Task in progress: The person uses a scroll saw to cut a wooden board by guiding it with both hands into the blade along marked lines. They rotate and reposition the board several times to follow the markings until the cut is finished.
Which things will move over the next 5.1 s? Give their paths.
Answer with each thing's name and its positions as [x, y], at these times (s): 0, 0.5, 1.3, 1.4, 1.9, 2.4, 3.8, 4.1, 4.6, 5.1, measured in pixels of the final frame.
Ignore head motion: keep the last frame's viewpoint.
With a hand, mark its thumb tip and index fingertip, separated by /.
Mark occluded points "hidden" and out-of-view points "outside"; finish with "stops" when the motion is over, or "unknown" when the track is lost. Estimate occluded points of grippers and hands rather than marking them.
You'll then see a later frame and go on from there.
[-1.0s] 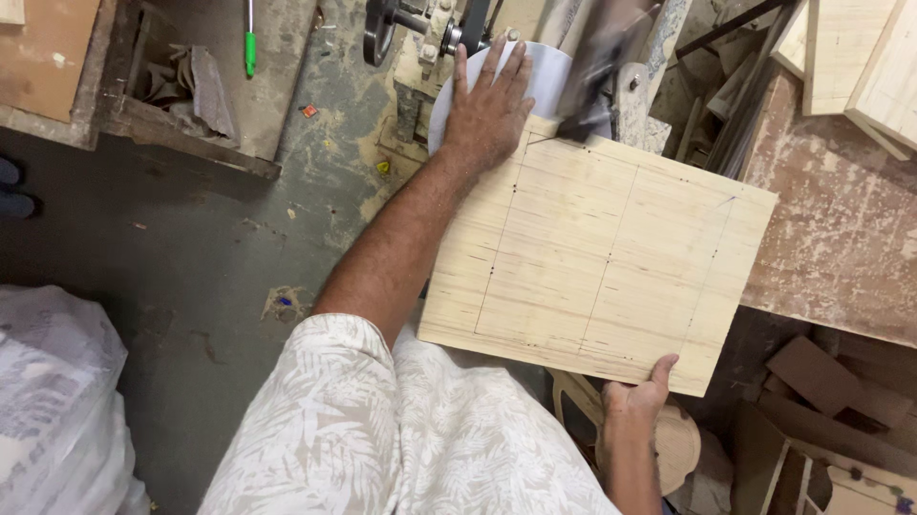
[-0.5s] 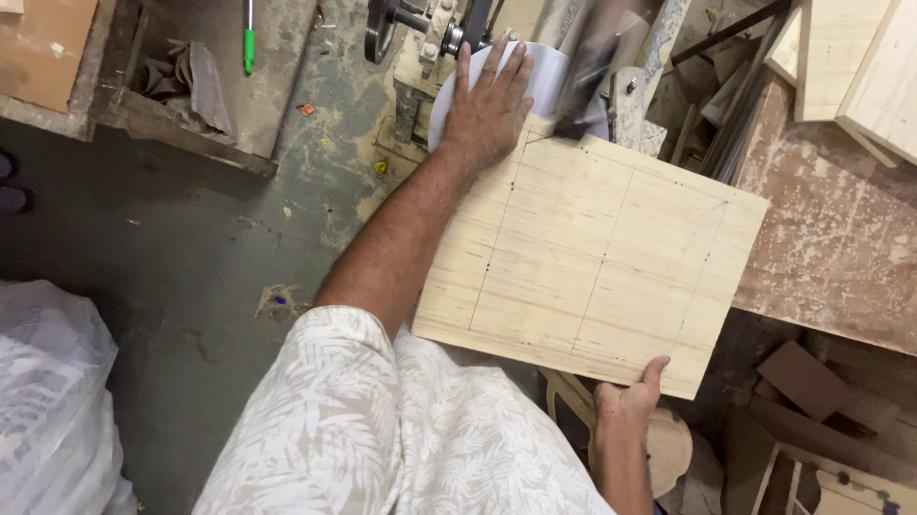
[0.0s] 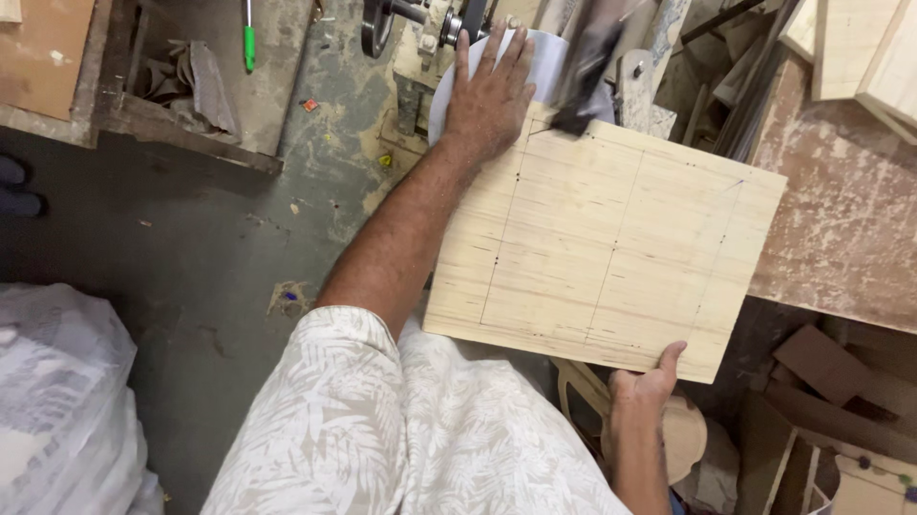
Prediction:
pale wooden board with pencil markings: [606, 245] [608, 245] [609, 241] [610, 241] [616, 237] [619, 236] [619, 232] [617, 232] [606, 231] [628, 232]
left hand: [532, 89]/[528, 40] [532, 86]/[529, 37] [532, 83]/[530, 35] [533, 83]/[530, 34] [535, 80]/[534, 29] [537, 77]/[535, 27] [537, 72]/[532, 29] [538, 70]/[532, 28] [534, 77]/[528, 37] [528, 85]/[523, 35]
right hand: [684, 341]/[665, 320] [684, 343]/[664, 321] [685, 342]/[667, 323] [684, 343]/[666, 324] [691, 336]/[671, 315] [693, 336]/[676, 315] [693, 334]/[674, 314] [691, 336]/[672, 315] [679, 337]/[661, 314] [704, 326]/[683, 307]

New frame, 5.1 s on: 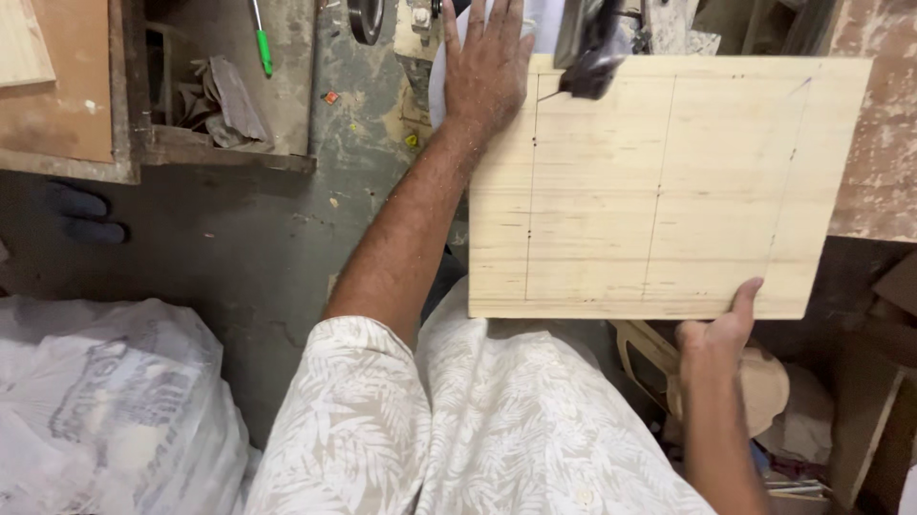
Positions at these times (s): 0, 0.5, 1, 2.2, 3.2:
pale wooden board with pencil markings: [661, 187] [648, 188] [629, 200] [634, 188] outside
left hand: [529, 41]/outside [528, 34]/outside [525, 36]/outside [515, 36]/[521, 11] [503, 138]/[477, 57]
right hand: [761, 280]/[735, 261] [745, 285]/[722, 261] [722, 303]/[700, 280] [733, 290]/[709, 271] [689, 145]/[660, 156]

